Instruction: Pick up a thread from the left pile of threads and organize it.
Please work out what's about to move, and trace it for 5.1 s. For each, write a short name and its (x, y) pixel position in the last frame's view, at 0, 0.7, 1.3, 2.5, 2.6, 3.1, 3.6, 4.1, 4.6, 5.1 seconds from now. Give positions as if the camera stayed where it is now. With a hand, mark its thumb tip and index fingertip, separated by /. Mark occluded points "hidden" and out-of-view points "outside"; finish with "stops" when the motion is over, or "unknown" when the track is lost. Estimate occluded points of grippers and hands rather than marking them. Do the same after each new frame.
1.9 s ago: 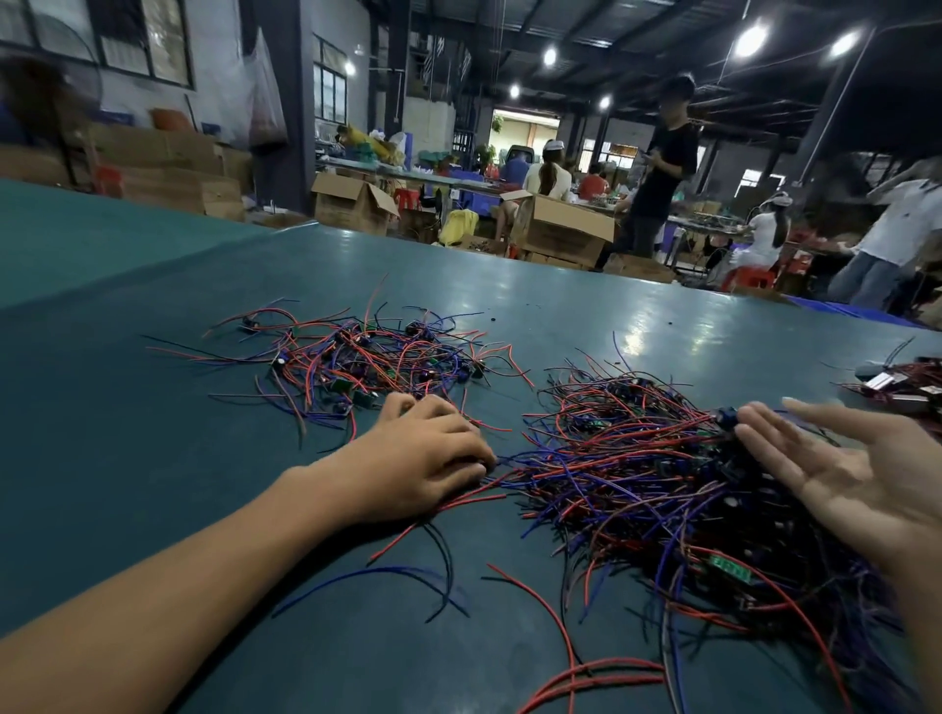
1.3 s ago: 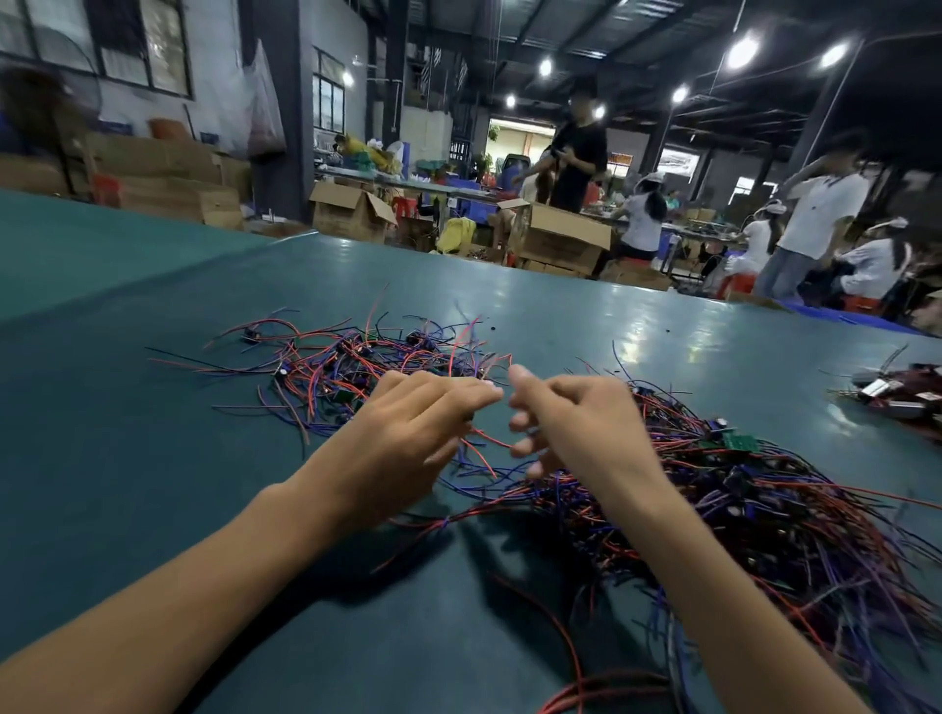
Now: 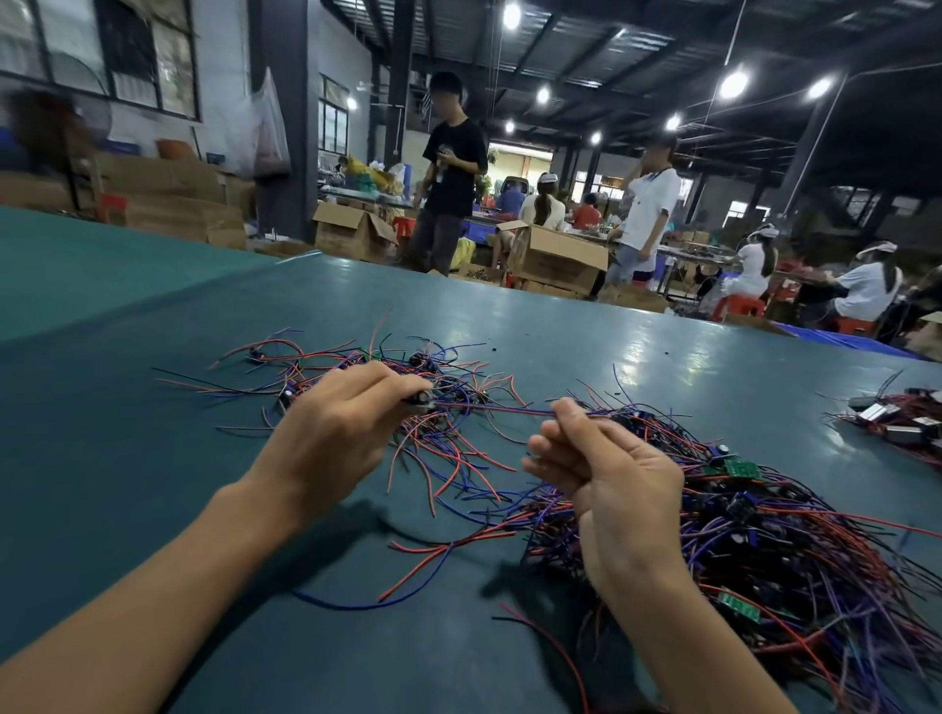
small circuit board with red and blue wires: (421, 397) (474, 436) (407, 400) (496, 461) (494, 451) (489, 453) (565, 414) (566, 420) (703, 419) (725, 439)
left hand: (409, 402)/(420, 383) (468, 434)/(476, 408) (399, 395)/(404, 389) (487, 464)/(486, 474) (483, 467)/(481, 464) (476, 449)/(480, 487) (463, 469)/(482, 461) (397, 424)/(414, 399) (349, 375)/(361, 393) (380, 431)/(389, 419)
right hand: (555, 409)/(546, 424) (479, 440)/(456, 460) (565, 403)/(548, 422) (497, 451)/(467, 424) (498, 454)/(470, 425) (492, 450)/(482, 454) (576, 404)/(577, 415) (586, 415)/(594, 427) (730, 399)/(749, 413) (797, 404)/(828, 425)

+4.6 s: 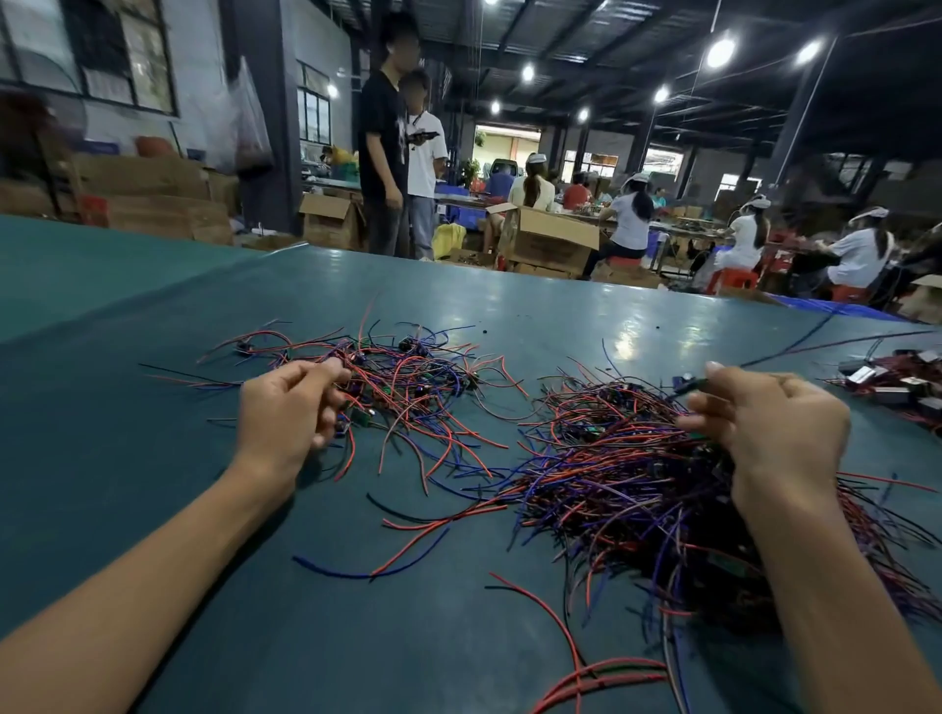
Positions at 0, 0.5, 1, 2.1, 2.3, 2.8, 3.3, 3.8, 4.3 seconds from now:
small circuit board with red and blue wires: (686, 386) (707, 404) (702, 424) stops
small circuit board with red and blue wires: hidden hidden (400, 387) (629, 400) hidden hidden hidden hidden hidden
small circuit board with red and blue wires: hidden hidden hidden (338, 428) (343, 423) (357, 408) (377, 389) (447, 392) (441, 400)
left hand: (335, 361)/(348, 378) (371, 416)/(379, 403) (420, 397)/(407, 376) (323, 410)/(304, 423) (341, 403)/(317, 405) (352, 422)/(336, 414) (401, 380)/(368, 337) (443, 411)/(431, 358) (450, 409)/(447, 383)
right hand: (711, 365)/(729, 377) (774, 365)/(803, 383) (490, 436)/(499, 442) (631, 385)/(645, 387) (571, 338)/(593, 328) (445, 452)/(437, 448) (475, 428)/(463, 420) (475, 402)/(457, 394) (488, 389)/(475, 399)

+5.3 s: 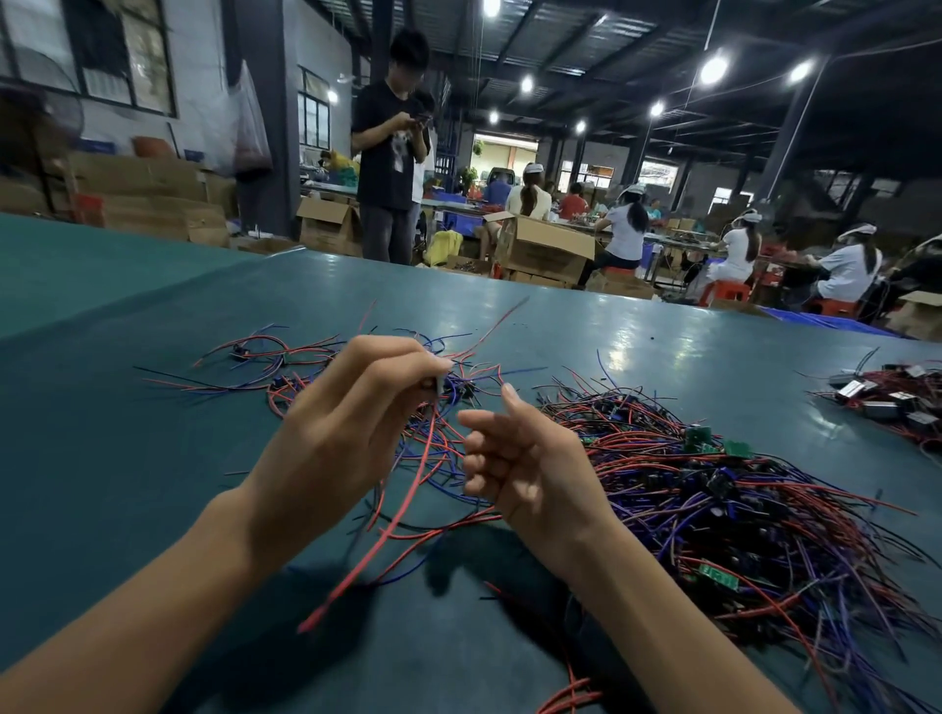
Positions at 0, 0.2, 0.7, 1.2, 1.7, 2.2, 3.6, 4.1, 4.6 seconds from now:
small circuit board with red and blue wires: (436, 383) (469, 438) (542, 521) (460, 380) (422, 379) (419, 362) hidden (741, 447) (741, 447)
small circuit board with red and blue wires: hidden hidden hidden hidden hidden hidden (371, 428) (371, 428) (349, 433)
left hand: (419, 383)/(440, 356) (450, 420)/(482, 421) (542, 523)/(565, 510) (485, 395)/(469, 364) (436, 390)/(412, 388) (428, 390)/(429, 354) (377, 428)/(365, 417) (368, 423)/(328, 421) (348, 420)/(314, 411)
right hand: (496, 388)/(451, 422) (477, 391)/(469, 434) (515, 394)/(492, 408) (571, 372)/(516, 391) (566, 378)/(523, 387) (573, 373)/(531, 381) unknown

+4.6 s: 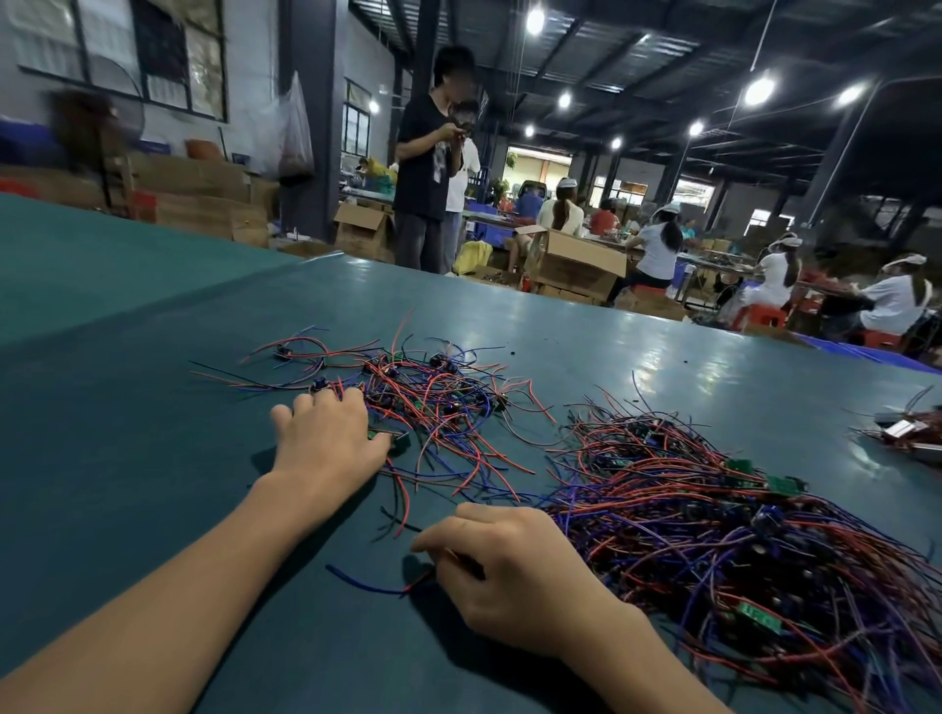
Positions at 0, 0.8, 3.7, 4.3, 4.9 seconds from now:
small circuit board with red and blue wires: (386, 439) (468, 418) (525, 466) (509, 404) (540, 398)
left hand: (385, 426)/(353, 414) (476, 426)/(492, 373) (527, 436)/(562, 472) (517, 405)/(508, 412) (483, 418)/(490, 385)
right hand: (438, 549)/(414, 543) (477, 463)/(461, 453) (565, 408)/(522, 420) (587, 400)/(555, 401) (626, 381)/(601, 389)

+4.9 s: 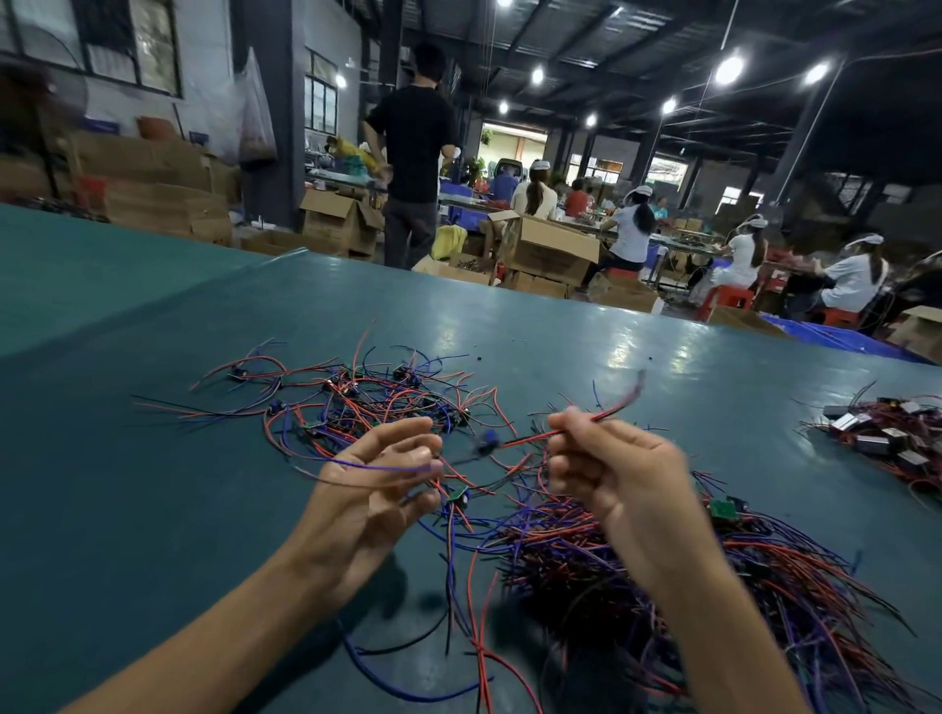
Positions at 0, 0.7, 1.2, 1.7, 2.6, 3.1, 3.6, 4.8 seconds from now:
small circuit board with red and blue wires: (458, 501) (457, 495) (431, 428) (467, 475) (383, 404) (372, 401) (380, 403) (604, 433)
left hand: (430, 465)/(436, 430) (474, 493)/(458, 495) (428, 428)/(442, 436) (464, 481)/(459, 495) (384, 400)/(390, 405) (372, 406)/(407, 392) (383, 416)/(405, 401) (492, 501)/(496, 481)
right hand: (570, 425)/(547, 432) (720, 403)/(719, 481) (422, 407)/(441, 435) (513, 365)/(512, 381) (402, 444)/(414, 488) (452, 443)/(488, 474) (459, 431)/(480, 459) (695, 370)/(695, 381)

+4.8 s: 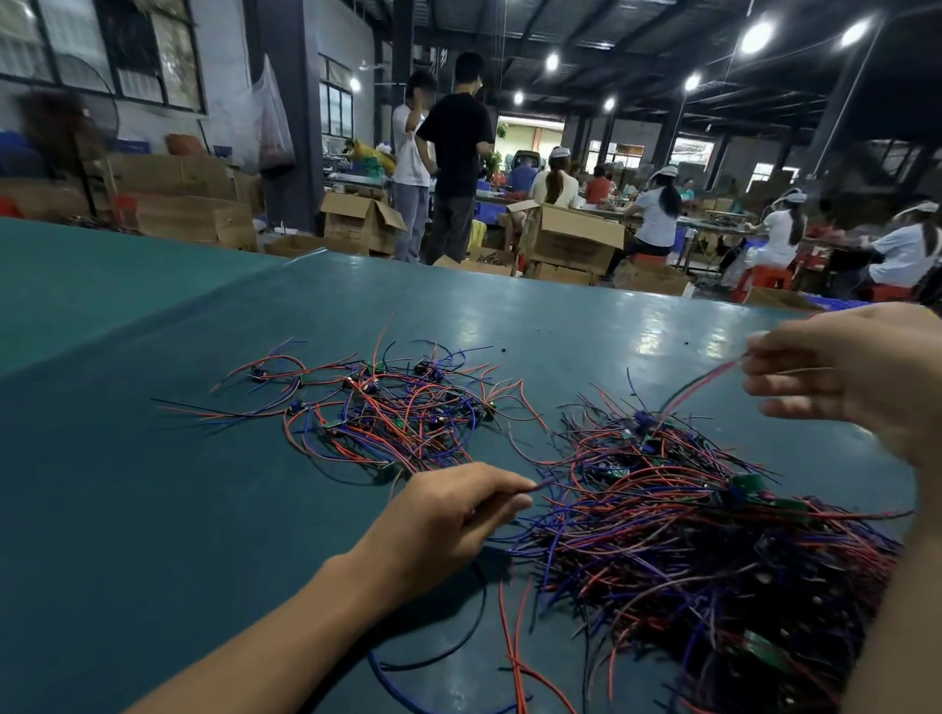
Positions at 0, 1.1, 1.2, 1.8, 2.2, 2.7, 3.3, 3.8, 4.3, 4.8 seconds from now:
small circuit board with red and blue wires: (386, 473) (428, 424) (451, 416) (479, 428) (475, 433) (488, 402) (466, 401) (442, 411) (503, 356) (511, 363)
left hand: (523, 499)/(527, 477) (425, 433)/(429, 394) (435, 427)/(452, 388) (443, 432)/(478, 426) (438, 430)/(469, 427) (469, 438)/(450, 396) (442, 417)/(441, 404) (420, 408)/(420, 402) (434, 416)/(436, 402) (392, 409)/(405, 381)
right hand: (749, 347)/(750, 360) (458, 411)/(468, 444) (453, 396)/(451, 432) (454, 409)/(450, 413) (440, 409)/(453, 425) (485, 386)/(484, 396) (573, 336)/(562, 345) (457, 381)/(471, 435) (492, 345)/(496, 361) (537, 338)/(521, 344)

